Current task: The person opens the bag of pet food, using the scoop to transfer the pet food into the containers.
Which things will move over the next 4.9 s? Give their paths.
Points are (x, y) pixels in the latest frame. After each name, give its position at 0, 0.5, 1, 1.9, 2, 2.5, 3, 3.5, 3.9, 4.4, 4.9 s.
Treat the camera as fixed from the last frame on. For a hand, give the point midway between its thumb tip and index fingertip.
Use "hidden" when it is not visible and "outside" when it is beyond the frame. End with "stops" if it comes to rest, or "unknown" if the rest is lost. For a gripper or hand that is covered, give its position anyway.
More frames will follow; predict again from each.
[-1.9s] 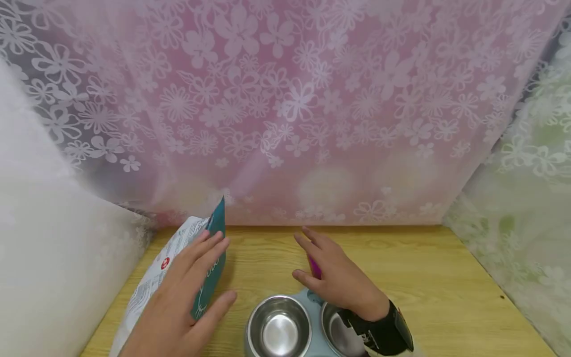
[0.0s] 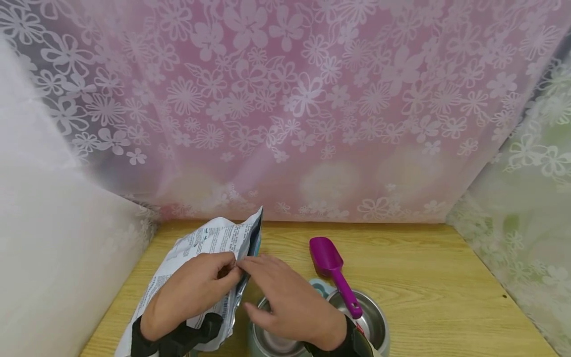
white and teal pet food bag: (198, 278) (202, 276) (214, 274) (215, 274) (215, 274) (214, 275) (216, 274) (216, 275) (218, 277) (217, 280) (209, 281)
left hand: (242, 275) (241, 275) (197, 258) (212, 263) stops
right hand: (244, 284) (245, 285) (267, 292) (267, 300) (267, 300) (266, 299) (266, 300) (265, 301) (272, 295) (351, 296) (356, 299)

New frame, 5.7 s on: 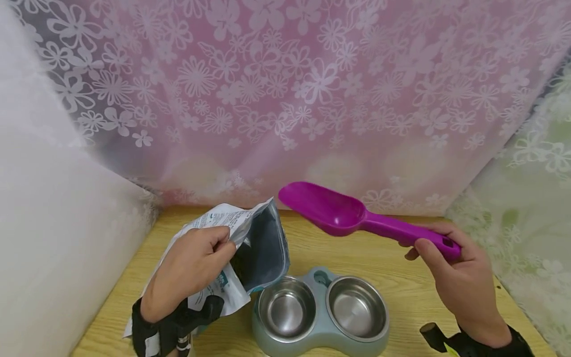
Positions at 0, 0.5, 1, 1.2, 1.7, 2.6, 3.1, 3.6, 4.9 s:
magenta plastic scoop: (361, 218) (313, 259) (274, 262) (280, 253) (270, 258) (270, 260) (266, 258) (262, 264) (285, 245)
left hand: (225, 249) (226, 248) (231, 249) (234, 250) (234, 250) (237, 252) (238, 251) (239, 251) (231, 249)
right hand: (418, 237) (362, 262) (293, 264) (292, 262) (278, 266) (272, 270) (267, 265) (259, 268) (325, 227)

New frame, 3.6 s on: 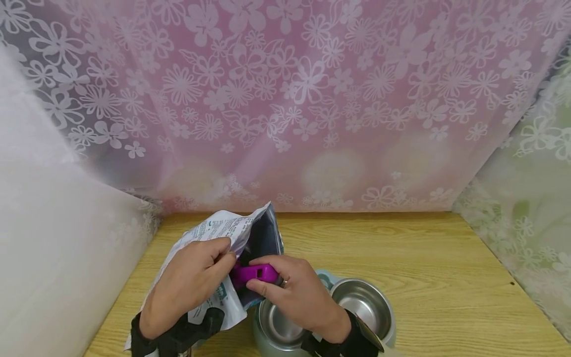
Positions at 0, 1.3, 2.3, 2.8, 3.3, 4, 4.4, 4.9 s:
magenta plastic scoop: (250, 274) (274, 253) (287, 248) (288, 248) (291, 247) (305, 240) (307, 240) (314, 239)
right hand: (250, 276) (317, 232) (336, 221) (337, 222) (341, 220) (359, 214) (362, 213) (372, 212)

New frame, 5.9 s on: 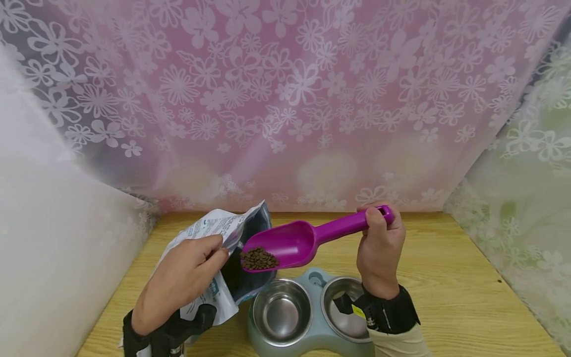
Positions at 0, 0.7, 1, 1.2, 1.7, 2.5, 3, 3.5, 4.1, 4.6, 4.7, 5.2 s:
magenta plastic scoop: (314, 236) (317, 235) (322, 233) (327, 227) (355, 229) (358, 251) (346, 258) (334, 264) (328, 268) stops
left hand: (222, 256) (223, 255) (220, 253) (213, 250) (202, 244) (202, 243) (206, 245) (209, 246) stops
right hand: (370, 210) (374, 205) (378, 200) (382, 198) (412, 199) (410, 223) (395, 227) (375, 230) (363, 233) (362, 234) (362, 235) (357, 241)

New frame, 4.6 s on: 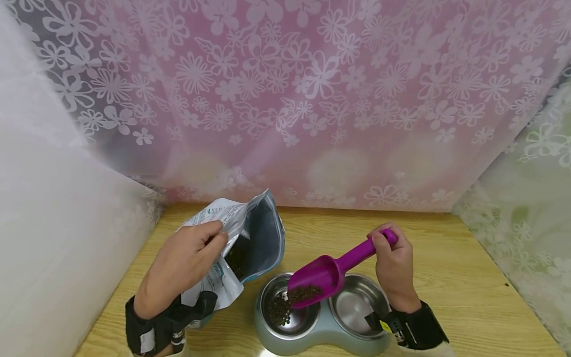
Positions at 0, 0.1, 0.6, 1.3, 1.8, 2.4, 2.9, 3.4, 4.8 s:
magenta plastic scoop: (339, 267) (338, 267) (337, 269) (335, 275) (362, 268) (353, 250) (310, 240) (274, 258) (265, 263)
right hand: (376, 234) (376, 234) (371, 241) (369, 253) (424, 240) (444, 244) (357, 240) (294, 259) (279, 269)

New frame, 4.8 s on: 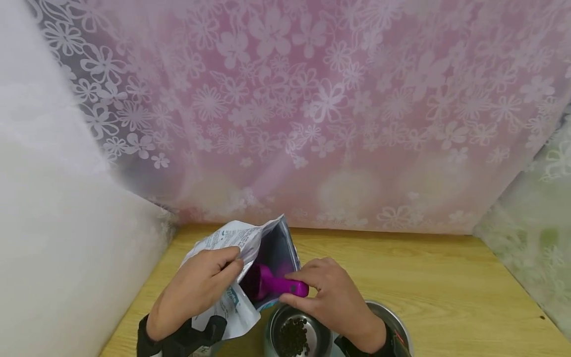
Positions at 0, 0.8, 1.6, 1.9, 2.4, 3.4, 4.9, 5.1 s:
magenta plastic scoop: (272, 284) (265, 287) (288, 270) (297, 272) (307, 265) (316, 265) (377, 291) (374, 294)
right hand: (286, 290) (280, 284) (330, 246) (348, 243) (364, 242) (372, 238) (428, 255) (422, 257)

